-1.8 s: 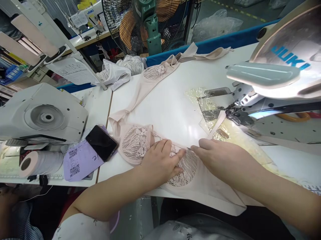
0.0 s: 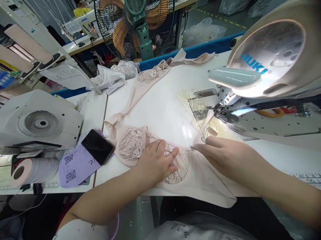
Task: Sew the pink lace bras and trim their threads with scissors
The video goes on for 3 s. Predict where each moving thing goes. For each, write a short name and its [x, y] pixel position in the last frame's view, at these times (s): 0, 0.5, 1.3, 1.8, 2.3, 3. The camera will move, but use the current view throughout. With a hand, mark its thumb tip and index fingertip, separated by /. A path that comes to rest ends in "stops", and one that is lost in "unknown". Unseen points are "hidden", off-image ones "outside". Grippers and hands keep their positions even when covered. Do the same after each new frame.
pink lace bra: [170, 167] [166, 160] [174, 168] [175, 163] [177, 162] [182, 166]
small gray metal plate: [193, 147] [260, 144] outside hidden hidden hidden
left hand: [177, 167]/[177, 149] [170, 158]/[173, 147] [177, 143]/[179, 143] [181, 140]/[182, 140] [182, 139]/[179, 134] [182, 141]/[181, 136]

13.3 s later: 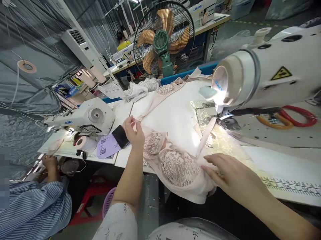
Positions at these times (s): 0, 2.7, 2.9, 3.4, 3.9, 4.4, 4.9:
pink lace bra: [176, 165] [184, 148] [186, 147] [190, 140] [191, 145] stops
pink elastic strip: [276, 152] [286, 149] [254, 142] [284, 154] [280, 151] [283, 153] [288, 158]
left hand: [137, 122]/[134, 118] [201, 117]/[198, 114] [195, 121]/[191, 113] [209, 122]/[207, 111] [207, 124]/[204, 113] [214, 127]/[210, 116] [212, 129]/[211, 117]
right hand: [200, 166]/[202, 161] [279, 155]/[273, 146] [255, 144]/[253, 148] [295, 156]/[289, 162] [284, 155]/[280, 152] [293, 157]/[290, 163] [298, 162]/[292, 160]

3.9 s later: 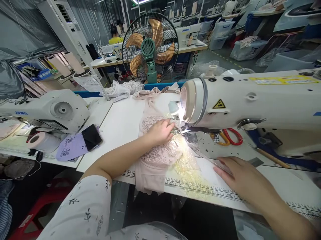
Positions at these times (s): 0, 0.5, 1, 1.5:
pink elastic strip: [217, 163] [218, 165] [221, 169] [233, 183]
left hand: [173, 135]/[173, 125] [178, 138]/[177, 127] [176, 139]/[178, 128] [167, 144]/[168, 145]
right hand: [219, 166]/[218, 163] [224, 169]/[222, 173] [226, 173]/[224, 171] [210, 202]/[206, 202]

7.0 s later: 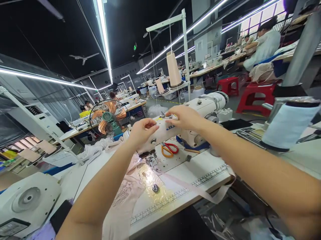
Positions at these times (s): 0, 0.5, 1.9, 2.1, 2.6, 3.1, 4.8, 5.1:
left hand: [159, 128]/[157, 127] [166, 113]/[166, 109] [161, 119]/[163, 120] stops
right hand: [165, 124]/[165, 120] [169, 100]/[171, 98] [171, 114]/[175, 114] [169, 112]/[172, 111] [170, 113]/[173, 112] [164, 110]/[167, 109] unknown

